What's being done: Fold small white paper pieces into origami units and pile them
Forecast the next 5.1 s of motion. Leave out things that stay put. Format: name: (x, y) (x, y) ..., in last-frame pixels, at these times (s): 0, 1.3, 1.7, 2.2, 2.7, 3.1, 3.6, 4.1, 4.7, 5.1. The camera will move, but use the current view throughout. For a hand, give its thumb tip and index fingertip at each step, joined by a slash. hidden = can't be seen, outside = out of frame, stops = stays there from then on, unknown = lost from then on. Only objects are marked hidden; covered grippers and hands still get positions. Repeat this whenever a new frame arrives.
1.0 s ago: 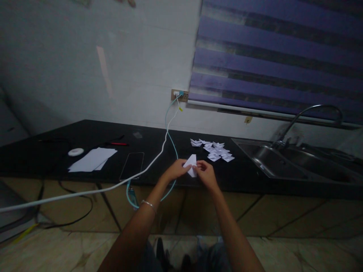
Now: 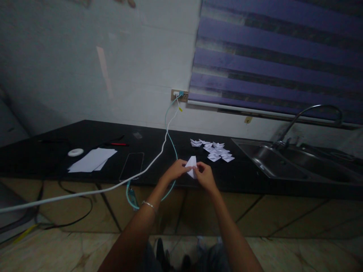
left hand: (193, 168)/(191, 172) (191, 158)/(190, 169) (189, 161)/(188, 166) (190, 160)/(190, 165) (192, 163)/(190, 167) (192, 163)/(190, 168) (191, 161)/(190, 166) (190, 157)/(189, 167) (193, 167)/(190, 170) (191, 160)/(189, 170)
right hand: (194, 167)/(192, 167) (196, 169)/(189, 160) (192, 171)/(187, 163) (194, 166)/(192, 171) (192, 168)/(192, 170) (192, 168)/(192, 171) (192, 169)/(191, 173) stops

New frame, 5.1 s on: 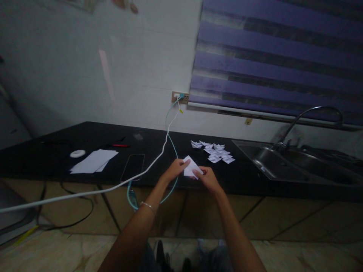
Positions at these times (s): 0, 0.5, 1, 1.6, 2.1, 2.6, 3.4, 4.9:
left hand: (191, 161)/(189, 171) (189, 159)/(190, 161) (188, 160)/(189, 159) (192, 163)/(193, 164) (192, 162)/(192, 165) (192, 162)/(191, 160) (193, 164)/(193, 158) (195, 167)/(194, 170)
right hand: (194, 170)/(192, 175) (198, 165)/(196, 165) (201, 164)/(198, 164) (200, 165)/(197, 164) (200, 165)/(198, 166) (200, 165)/(200, 164) (201, 164)/(201, 163) (198, 166)/(199, 166)

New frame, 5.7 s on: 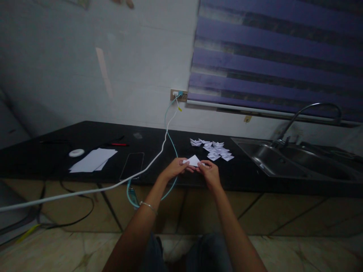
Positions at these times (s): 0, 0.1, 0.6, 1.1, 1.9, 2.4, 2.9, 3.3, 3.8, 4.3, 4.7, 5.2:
left hand: (192, 162)/(193, 166) (191, 162)/(193, 166) (189, 160)/(194, 166) (190, 157)/(192, 166) (192, 160)/(191, 165) (192, 161)/(190, 169) (188, 157)/(190, 161) (188, 162)/(188, 161) (188, 160)/(187, 162) (188, 158)/(187, 162) (186, 155)/(190, 160) (194, 168)/(193, 168)
right hand: (198, 163)/(200, 162) (198, 163)/(200, 163) (198, 162)/(200, 163) (199, 160)/(202, 161) (197, 162)/(197, 164) (196, 163)/(198, 167) (196, 164)/(195, 161) (197, 164)/(193, 162) (196, 165)/(192, 165) (194, 169)/(192, 169) (196, 167)/(195, 168) (195, 168)/(191, 170)

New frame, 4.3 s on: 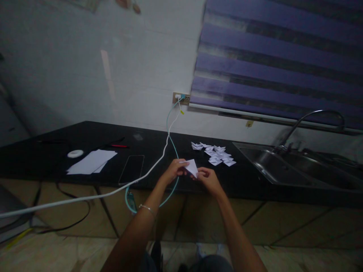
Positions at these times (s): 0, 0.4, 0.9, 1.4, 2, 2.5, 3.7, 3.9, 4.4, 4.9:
left hand: (189, 163)/(188, 167) (187, 160)/(191, 165) (196, 173)/(194, 173) (195, 171)/(193, 174) (194, 170)/(194, 174) (194, 167)/(193, 175) (194, 167)/(192, 172) (194, 168)/(194, 172) (193, 167)/(193, 174) (194, 170)/(194, 175)

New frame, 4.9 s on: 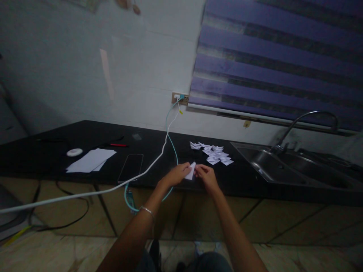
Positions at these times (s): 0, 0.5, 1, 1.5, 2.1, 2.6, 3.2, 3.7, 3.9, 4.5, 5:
white folded origami paper: (191, 172) (189, 176) (188, 175) (189, 177) (189, 177) (196, 170) (197, 168) (196, 168) (195, 165) (197, 167) (192, 168)
left hand: (192, 169)/(192, 173) (194, 174)/(190, 175) (191, 167)/(188, 174) (191, 168)/(189, 175) (193, 169)/(190, 175) (194, 173)/(189, 178) (192, 167)/(185, 172) (191, 166)/(188, 173) (189, 163)/(189, 172) (195, 172)/(197, 171) (192, 170)/(196, 163)
right hand: (196, 167)/(194, 169) (194, 171)/(193, 171) (198, 166)/(197, 168) (194, 169)/(193, 169) (194, 170)/(193, 170) (202, 164)/(202, 168) (204, 164)/(204, 168) (202, 163)/(202, 167) (203, 163)/(205, 165) (196, 166)/(196, 171) (193, 169)/(192, 174)

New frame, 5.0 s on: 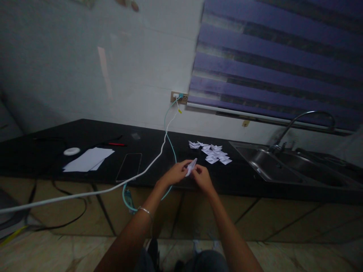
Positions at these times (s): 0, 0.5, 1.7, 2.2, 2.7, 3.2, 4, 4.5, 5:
white folded origami paper: (191, 167) (193, 167) (188, 167) (186, 165) (187, 171) (189, 174) (188, 174) (189, 167) (190, 164)
left hand: (191, 169)/(195, 162) (189, 169)/(193, 166) (191, 168)/(189, 160) (190, 167)/(189, 164) (191, 171)/(190, 173) unknown
right hand: (192, 169)/(191, 173) (192, 169)/(193, 168) (195, 170)/(194, 160) (191, 168)/(191, 170) (193, 167)/(194, 167) (193, 168)/(192, 169) (192, 169)/(192, 170) (195, 166)/(194, 166) (194, 167)/(194, 170)

